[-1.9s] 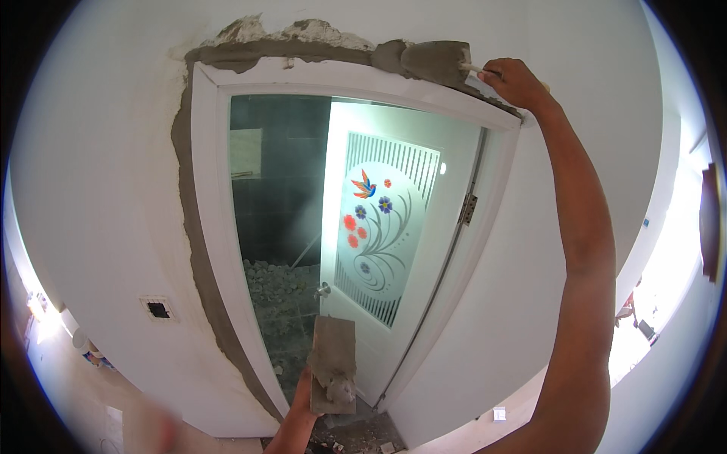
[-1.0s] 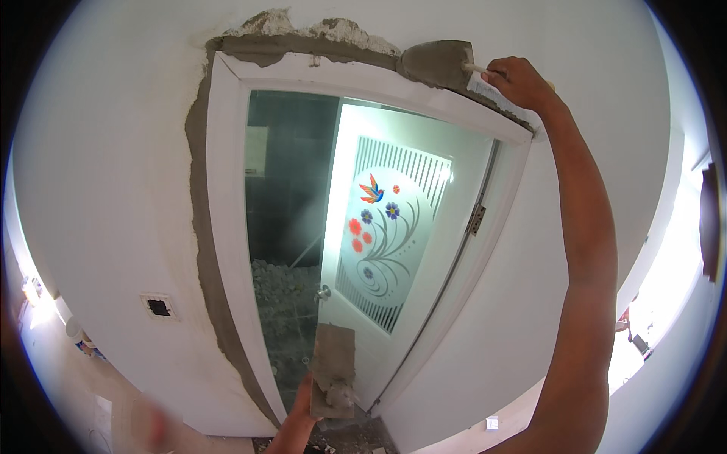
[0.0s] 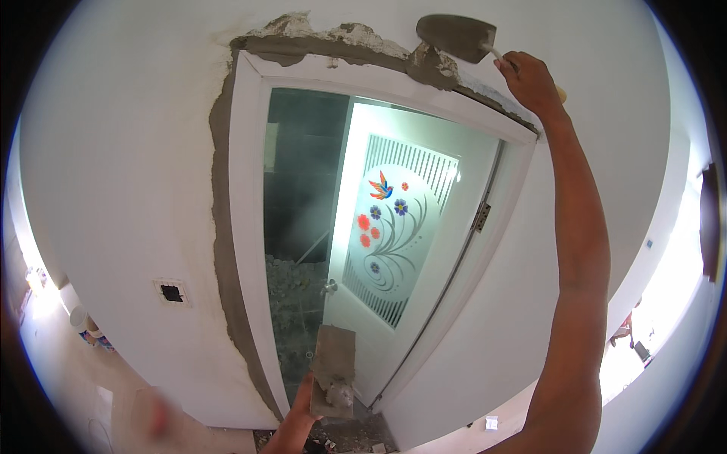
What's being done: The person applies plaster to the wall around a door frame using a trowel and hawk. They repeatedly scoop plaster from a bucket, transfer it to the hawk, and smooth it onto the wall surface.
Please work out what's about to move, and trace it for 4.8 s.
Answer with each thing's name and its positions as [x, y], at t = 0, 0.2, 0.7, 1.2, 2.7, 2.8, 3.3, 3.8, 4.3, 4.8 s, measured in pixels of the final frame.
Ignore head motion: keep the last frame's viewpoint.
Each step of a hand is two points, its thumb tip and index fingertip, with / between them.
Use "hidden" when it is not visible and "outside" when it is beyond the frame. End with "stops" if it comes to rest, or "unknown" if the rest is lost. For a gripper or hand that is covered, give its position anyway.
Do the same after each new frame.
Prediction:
rounded trowel with wooden handle: [470, 41] [444, 64] [463, 48] [473, 40] [513, 102] [509, 99] [488, 85] [504, 90] [500, 94] [519, 75]
rectangular plaster hawk: [334, 371] [332, 369] [335, 372] [334, 370] [355, 361] [352, 362] [330, 361] [331, 362] [326, 366] [333, 369]
left hand: [319, 369]/[333, 363] [319, 367]/[332, 361] [323, 368]/[335, 363] [320, 369]/[332, 362] [340, 350]/[352, 345] [338, 351]/[350, 346] [316, 356]/[324, 347] [317, 358]/[324, 349] [316, 366]/[320, 356] [317, 365]/[325, 357]
right hand: [496, 60]/[503, 64] [478, 71]/[489, 80] [490, 67]/[498, 73] [491, 65]/[501, 72] [535, 128]/[540, 129] [535, 117]/[540, 119] [514, 91]/[522, 96] [525, 105]/[529, 108] [521, 108]/[525, 111] [534, 94]/[539, 99]

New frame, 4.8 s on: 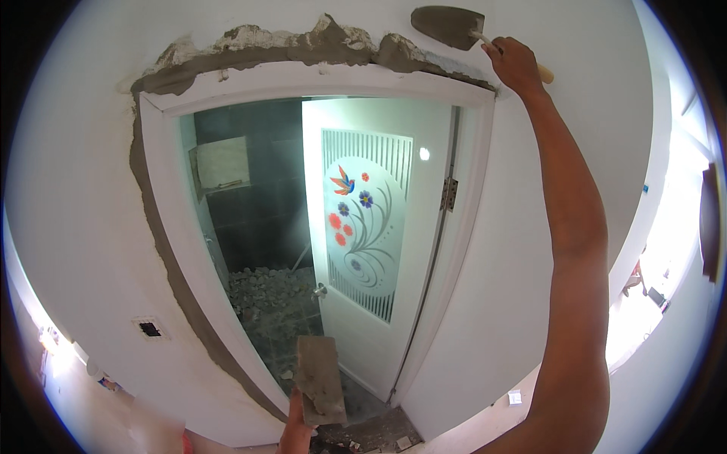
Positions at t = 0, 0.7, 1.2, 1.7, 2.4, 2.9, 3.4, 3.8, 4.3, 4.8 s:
rounded trowel with wooden handle: [461, 30] [428, 39] [405, 42] [444, 16] [374, 68] [469, 117] [340, 362] [397, 352] [379, 369] [374, 396]
rectangular plaster hawk: [320, 379] [317, 384] [312, 385] [313, 386] [306, 387] [304, 385] [319, 370] [301, 357] [333, 361] [314, 328]
left hand: [303, 378]/[312, 368] [303, 381]/[312, 372] [298, 384]/[307, 373] [300, 383]/[309, 374] [291, 387]/[301, 378] [285, 388]/[300, 376] [322, 376]/[322, 355] [306, 371]/[305, 353] [331, 365]/[340, 345] [313, 339]/[309, 323]
right hand: [482, 46]/[490, 51] [453, 48]/[463, 51] [433, 47]/[445, 52] [459, 44]/[470, 55] [392, 108]/[409, 104] [472, 154]/[478, 157] [374, 378]/[383, 389] [415, 397]/[416, 389] [392, 396]/[392, 384] [397, 417]/[399, 407]

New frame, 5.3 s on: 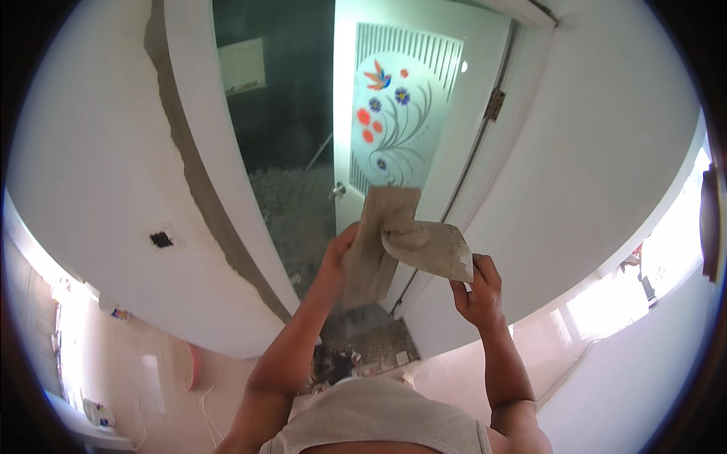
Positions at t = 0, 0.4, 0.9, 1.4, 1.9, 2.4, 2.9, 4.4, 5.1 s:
rounded trowel with wooden handle: [441, 253] [553, 56] [505, 12] [510, 35] [510, 32] [523, 25] [464, 161] [381, 291] [399, 260]
rectangular plaster hawk: [378, 245] [355, 277] [327, 286] [310, 280] [285, 287] [276, 295] [307, 244] [305, 235] [320, 269]
left hand: [358, 243]/[369, 223] [342, 275]/[351, 260] [313, 283]/[319, 271] [291, 278]/[297, 264] [267, 285]/[275, 272] [261, 295]/[268, 285] [288, 246]/[296, 231] [308, 251]/[295, 225] [304, 282]/[317, 263]
right hand: [454, 277]/[460, 261] [543, 115]/[549, 112] [512, 36]/[501, 44] [519, 61]/[511, 76] [521, 53]/[517, 65] [526, 40]/[519, 49] [484, 183]/[476, 188] [386, 318]/[372, 327] [415, 291]/[401, 299]

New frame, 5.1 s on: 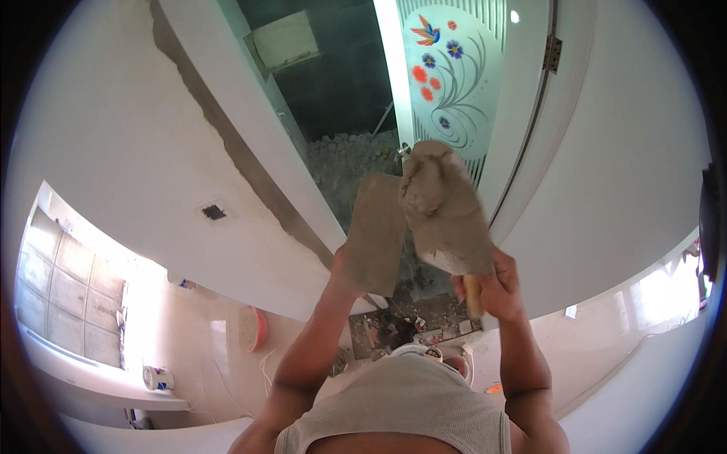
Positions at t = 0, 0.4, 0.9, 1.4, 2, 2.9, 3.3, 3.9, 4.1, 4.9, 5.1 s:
rounded trowel with wooden handle: [452, 227] [417, 254] [428, 253] [440, 270] [474, 196] outside outside outside hidden outside hidden
rectangular plaster hawk: [374, 235] [376, 242] [394, 260] [366, 208] [375, 247] [290, 289] [282, 284] [287, 283] [288, 278] [289, 291] [298, 286]
left hand: [357, 249]/[372, 228] [389, 247]/[390, 226] [385, 261]/[399, 250] [360, 224]/[354, 199] [369, 260]/[365, 238] [296, 305]/[287, 291] [285, 303]/[275, 289] [286, 298]/[279, 284] [287, 292]/[280, 278] [289, 305]/[282, 292] [296, 298]/[289, 286]
right hand: [468, 263]/[453, 271] [465, 280]/[469, 266] [439, 287]/[426, 294] [439, 303]/[428, 302] [468, 246]/[451, 233] [561, 8]/outside [596, 7]/[605, 5] [589, 4]/[593, 2] outside [579, 10]/[583, 15] unknown

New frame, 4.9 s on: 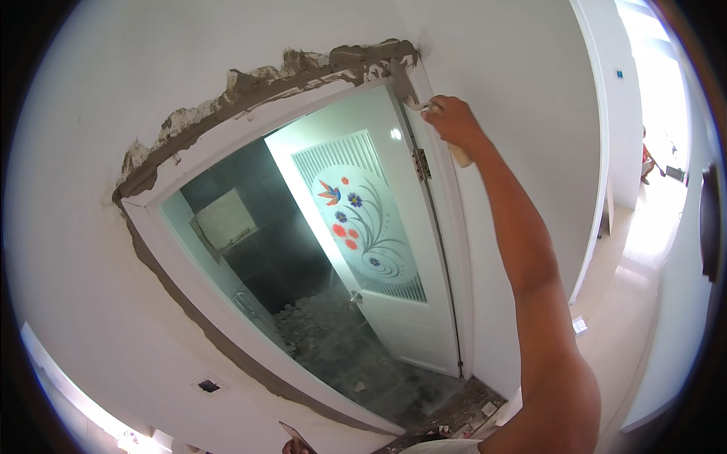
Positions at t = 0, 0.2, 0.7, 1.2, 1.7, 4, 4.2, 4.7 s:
rounded trowel with wooden handle: [408, 95] [439, 60] [430, 25] [400, 31] [374, 47] [410, 89] [434, 47] [439, 26]
rectangular plaster hawk: [296, 437] [303, 432] [332, 439] [340, 444] [350, 435] [348, 430] [350, 427] [366, 440]
left hand: [301, 448]/[290, 440] [305, 441]/[295, 434] [327, 447]/[316, 438] [333, 450]/[323, 442] [348, 442]/[337, 431] [348, 440]/[339, 432] [349, 436]/[341, 429] [366, 446]/[357, 437]
right hand: [423, 113]/[431, 112] [451, 70]/[456, 80] [437, 21]/[438, 29] [399, 9]/[404, 16] [353, 10]/[354, 18] [434, 114]/[444, 106] [442, 72]/[454, 82] [475, 44]/[488, 41]

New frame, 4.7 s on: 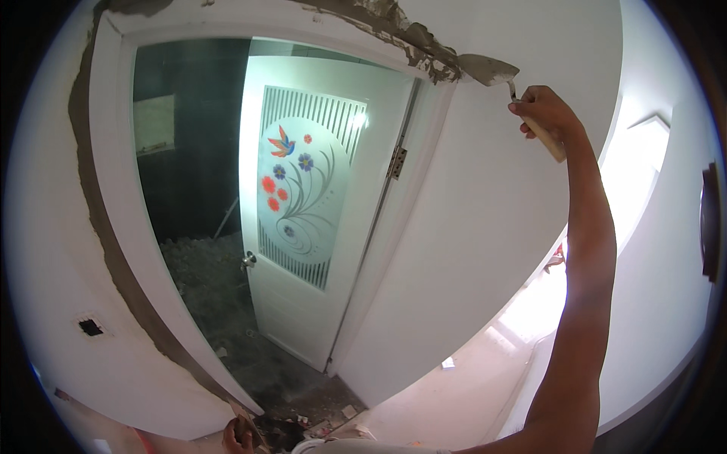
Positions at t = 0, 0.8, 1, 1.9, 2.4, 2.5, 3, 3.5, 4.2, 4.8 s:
rounded trowel with wooden handle: [500, 74] [469, 67] [472, 64] [435, 39] [406, 24] [393, 20] outside outside outside outside
rectangular plaster hawk: [247, 424] [268, 427] [265, 426] [267, 416] [270, 418] [272, 417] [279, 412] [286, 411] [287, 406] [283, 400]
left hand: [247, 431]/[236, 419] [269, 437]/[254, 422] [266, 435]/[252, 421] [267, 429]/[255, 415] [266, 427]/[257, 416] [269, 427]/[260, 415] [273, 424]/[266, 411] [285, 423]/[273, 409] [284, 418]/[273, 405] [285, 414]/[272, 399]
right hand: [516, 106]/[525, 109] [496, 75]/[494, 75] [496, 72]/[494, 71] [463, 40]/[457, 35] [437, 18]/[426, 14] [432, 11]/[420, 8] outside outside outside unknown

